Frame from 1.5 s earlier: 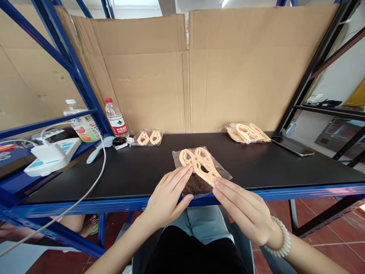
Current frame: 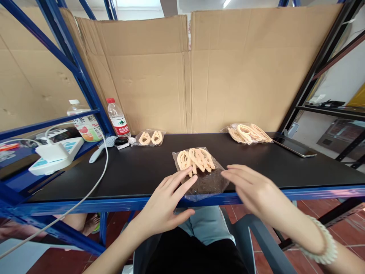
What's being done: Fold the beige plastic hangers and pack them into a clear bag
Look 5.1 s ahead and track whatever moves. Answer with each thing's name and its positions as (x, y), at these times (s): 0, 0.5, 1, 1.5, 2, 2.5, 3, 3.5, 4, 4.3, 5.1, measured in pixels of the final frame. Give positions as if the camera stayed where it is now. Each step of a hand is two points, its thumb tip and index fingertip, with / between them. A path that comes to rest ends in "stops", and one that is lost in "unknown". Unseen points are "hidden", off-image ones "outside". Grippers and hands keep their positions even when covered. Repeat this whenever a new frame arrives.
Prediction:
clear bag of beige hangers: (199, 168) (199, 168) (200, 171) (196, 175) (196, 175) (195, 174) (194, 174) (193, 173) (189, 172) (188, 171) (188, 177)
folded beige plastic hanger: (197, 160) (197, 160) (200, 168) (197, 173) (197, 172) (197, 171) (196, 170) (195, 170) (192, 168) (192, 170) (190, 175)
left hand: (190, 204)/(197, 177) (181, 191)/(189, 187) (178, 193)/(180, 198) (173, 182)/(167, 186) (172, 185)/(182, 178) (172, 190)/(181, 177) (183, 201)/(183, 180) (179, 202)/(177, 181) (196, 210)/(199, 179) (191, 202)/(189, 176) (167, 200)/(174, 194)
right hand: (237, 182)/(220, 173) (229, 175)/(219, 172) (232, 180)/(230, 183) (225, 172)/(225, 167) (226, 175)/(217, 171) (225, 175)/(214, 173) (231, 179)/(212, 172) (239, 184)/(217, 174) (209, 189)/(194, 176) (205, 187)/(199, 169) (215, 200)/(211, 187)

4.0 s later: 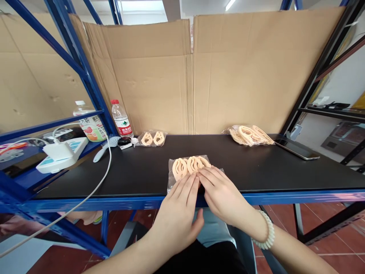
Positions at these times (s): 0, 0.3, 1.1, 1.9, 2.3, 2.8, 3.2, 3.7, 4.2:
clear bag of beige hangers: (190, 172) (189, 171) (189, 177) (182, 183) (181, 184) (166, 153) (152, 125) (151, 137) (153, 138)
folded beige plastic hanger: (193, 168) (192, 170) (191, 175) (182, 183) (181, 183) (170, 152) (156, 124) (155, 136) (156, 136)
left hand: (197, 209)/(200, 179) (191, 202)/(190, 176) (168, 199)/(175, 193) (158, 200)/(164, 199) (155, 200)/(161, 199) (142, 134)/(145, 136) (139, 111)/(140, 111) (143, 127)/(143, 127) (142, 126)/(141, 127)
right hand: (210, 189)/(195, 176) (206, 187)/(200, 169) (216, 200)/(211, 188) (206, 200)/(208, 192) (207, 195)/(203, 198) (178, 130)/(184, 139) (166, 114)/(165, 115) (160, 125)/(160, 128) (172, 128)/(172, 132)

